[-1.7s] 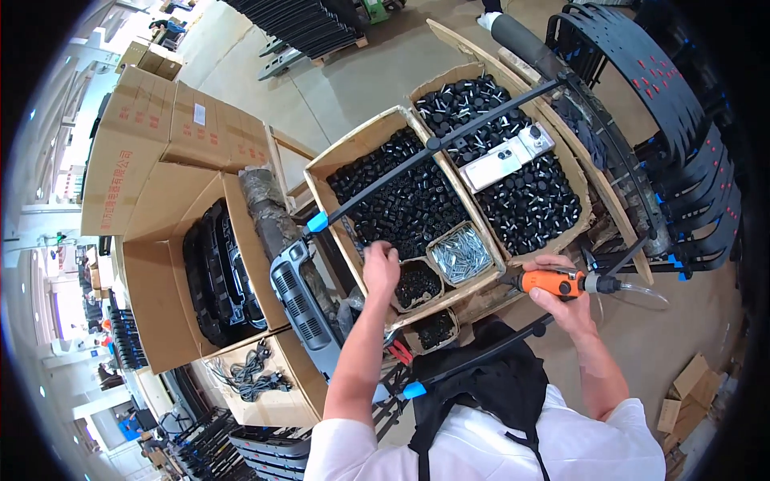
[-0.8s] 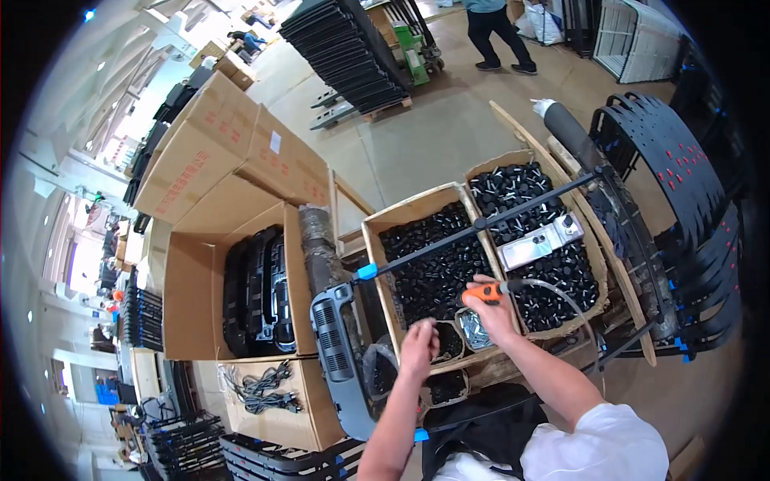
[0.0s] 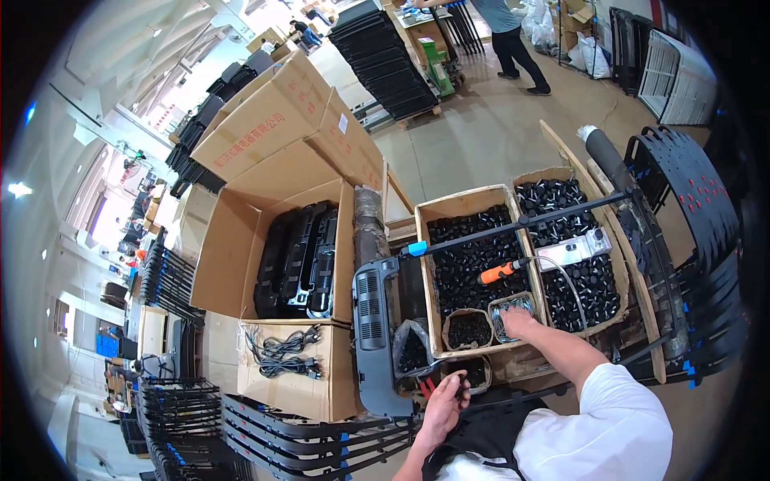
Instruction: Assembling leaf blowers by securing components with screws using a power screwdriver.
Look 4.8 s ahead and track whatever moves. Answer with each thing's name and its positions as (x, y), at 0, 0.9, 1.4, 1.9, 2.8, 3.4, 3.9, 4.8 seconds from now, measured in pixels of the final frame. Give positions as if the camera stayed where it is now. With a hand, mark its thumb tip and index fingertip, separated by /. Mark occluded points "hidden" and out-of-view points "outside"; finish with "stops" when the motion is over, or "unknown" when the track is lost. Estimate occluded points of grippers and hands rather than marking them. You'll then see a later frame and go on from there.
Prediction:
left hand: (452, 378)/(463, 373) (436, 372)/(445, 367) (443, 374)/(452, 369) (449, 372)/(458, 368) (440, 376)/(449, 375) (429, 376)/(441, 376) (406, 412)/(406, 405) (384, 385)/(397, 378)
right hand: (508, 325)/(506, 319) (520, 319)/(520, 317) (513, 311)/(513, 311) (485, 324)/(482, 326) (446, 369)/(444, 367) (433, 386)/(427, 375) (376, 379)/(371, 369) (384, 361)/(380, 351)

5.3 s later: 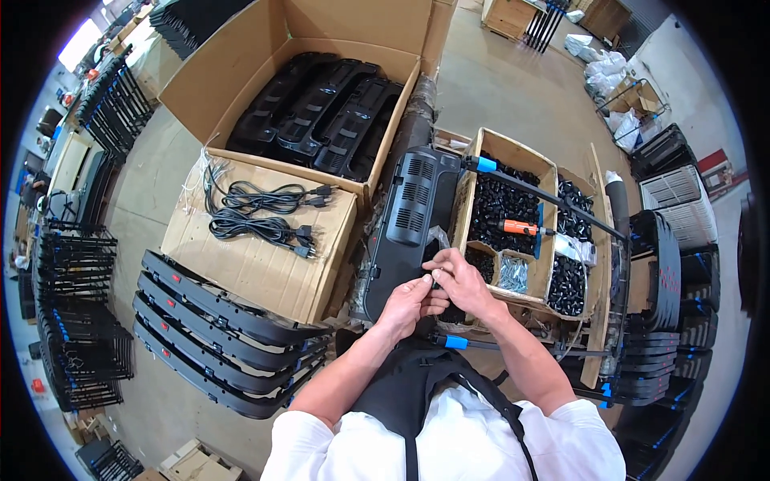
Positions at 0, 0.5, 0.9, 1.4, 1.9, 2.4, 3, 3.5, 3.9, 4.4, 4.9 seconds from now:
orange power screwdriver: (521, 227) (521, 227) (521, 227) (521, 227) (521, 227) (521, 227) (521, 227) (521, 227) (521, 227) (521, 227) (507, 216)
handful of small black screws: hidden hidden hidden hidden hidden hidden hidden (475, 257) (479, 267) (476, 279) (477, 285)
left hand: (428, 277)/(441, 286) (424, 270)/(439, 273) (413, 299)/(428, 297) (398, 300)/(410, 296) (407, 307)/(418, 304) (465, 331)/(467, 329) (486, 332)/(486, 331) (470, 271)/(474, 272) (464, 253)/(480, 255) (475, 265)/(482, 270) (483, 269)/(488, 275)
right hand: (439, 272)/(436, 263) (436, 253)/(434, 240) (399, 183)/(399, 173) (397, 186)/(392, 173) (460, 214)/(460, 209) (468, 266)/(467, 256) (468, 263)/(465, 258) (477, 259)/(474, 257) (489, 267)/(484, 261) (514, 251)/(512, 250) (499, 216)/(509, 210)

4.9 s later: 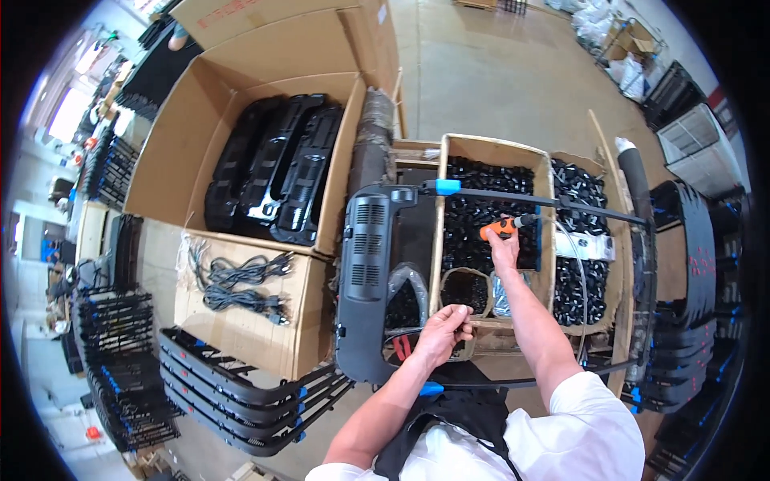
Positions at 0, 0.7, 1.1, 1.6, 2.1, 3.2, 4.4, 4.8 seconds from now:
orange power screwdriver: (500, 228) (493, 236) (517, 257) (432, 264) (400, 262) (349, 209) (345, 252) (348, 252)
handful of small black screws: (460, 325) (449, 318) (442, 293) (412, 270) (399, 264) (407, 283) (380, 266) (381, 265)
left hand: (465, 307)/(473, 311) (454, 300)/(461, 297) (438, 272)/(451, 274) (399, 249)/(412, 249) (381, 245)/(395, 240) (401, 265)/(410, 256) (360, 250)/(371, 246) (361, 251)/(371, 245)
right hand: (493, 228)/(506, 217) (480, 241)/(486, 223) (498, 254)/(505, 229) (431, 262)/(434, 226) (409, 260)/(412, 224) (357, 213)/(359, 187) (367, 253)/(366, 219) (370, 253)/(369, 220)

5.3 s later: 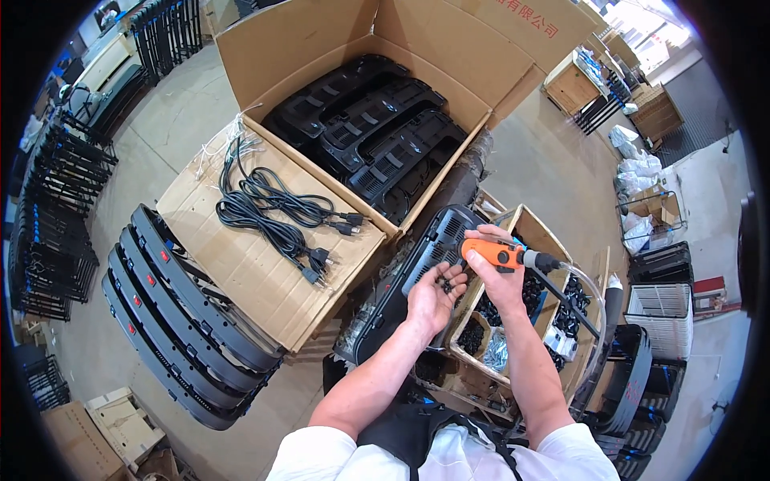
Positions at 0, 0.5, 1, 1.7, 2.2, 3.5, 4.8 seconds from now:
orange power screwdriver: (496, 254) (477, 237) (469, 226) (484, 270) (485, 358) (465, 372) (474, 343)
handful of small black screws: (444, 284) (449, 310) (438, 325) (406, 350) (406, 347) (405, 347) (398, 363)
left hand: (435, 266)/(450, 264) (446, 293)/(457, 293) (441, 309)/(450, 305) (400, 330)/(412, 325) (403, 323)/(414, 327) (397, 326)/(412, 324) (397, 341)/(407, 347)
right hand: (472, 255)/(482, 229) (457, 242)/(463, 221) (446, 238)/(450, 215) (460, 282)/(468, 253) (463, 363)/(474, 334) (440, 375)/(453, 347) (448, 346)/(462, 316)

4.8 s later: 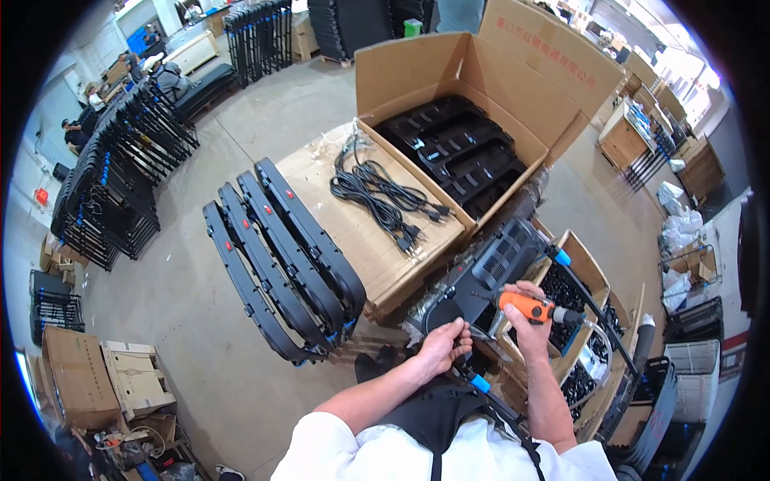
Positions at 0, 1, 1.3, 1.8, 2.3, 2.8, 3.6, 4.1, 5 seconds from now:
orange power screwdriver: (527, 308) (496, 284) (487, 276) (510, 309) (509, 316) (507, 312) (484, 299) (475, 294) outside
handful of small black screws: (456, 340) (456, 335) (455, 331) (455, 328) (455, 327) (456, 324) (453, 320) (457, 338) hidden
left hand: (458, 319)/(466, 326) (455, 313)/(465, 319) (453, 310)/(463, 316) (450, 305)/(460, 310) (450, 306)/(458, 310) (450, 307)/(462, 305) (449, 304)/(457, 303) (456, 323)/(468, 324) (533, 318)/(531, 326)
right hand: (507, 308)/(519, 285) (477, 289)/(484, 268) (469, 287)/(472, 273) (492, 314)/(500, 289) (491, 322)/(500, 297) (488, 316)/(497, 291) (469, 305)/(477, 280) (462, 304)/(468, 281) outside

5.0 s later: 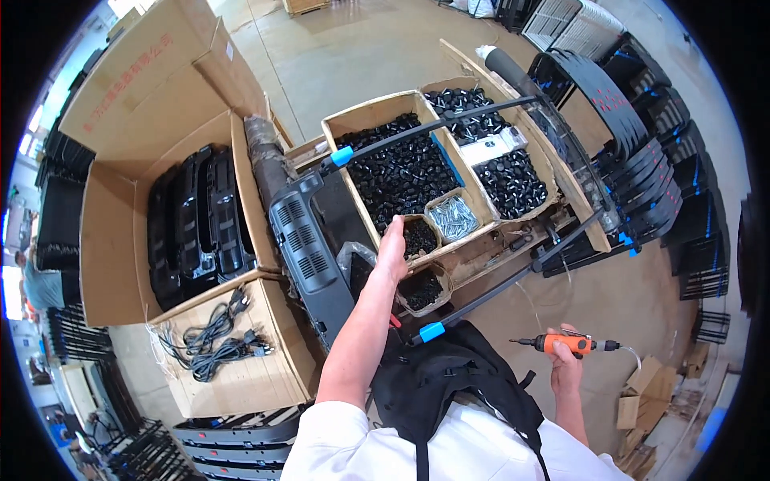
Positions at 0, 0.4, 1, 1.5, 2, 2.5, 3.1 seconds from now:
orange power screwdriver: (565, 344) (522, 289) (469, 265) stops
black tube frame with vented plastic housing and blue bands: (313, 267) (313, 267) (313, 267) (313, 267) (313, 267) (320, 281) (204, 438)
left hand: (397, 218)/(408, 217) (448, 300)/(438, 301) (443, 298)/(428, 319) (440, 300)/(429, 320) (455, 324)/(446, 320) (409, 325)/(426, 313) (400, 430)/(406, 411)
right hand: (558, 344)/(565, 325) (513, 280)/(508, 278) (460, 270)/(456, 279) (507, 265)/(501, 267) (414, 127)/(416, 121) (410, 125)/(414, 124) (478, 26)/(454, 15)

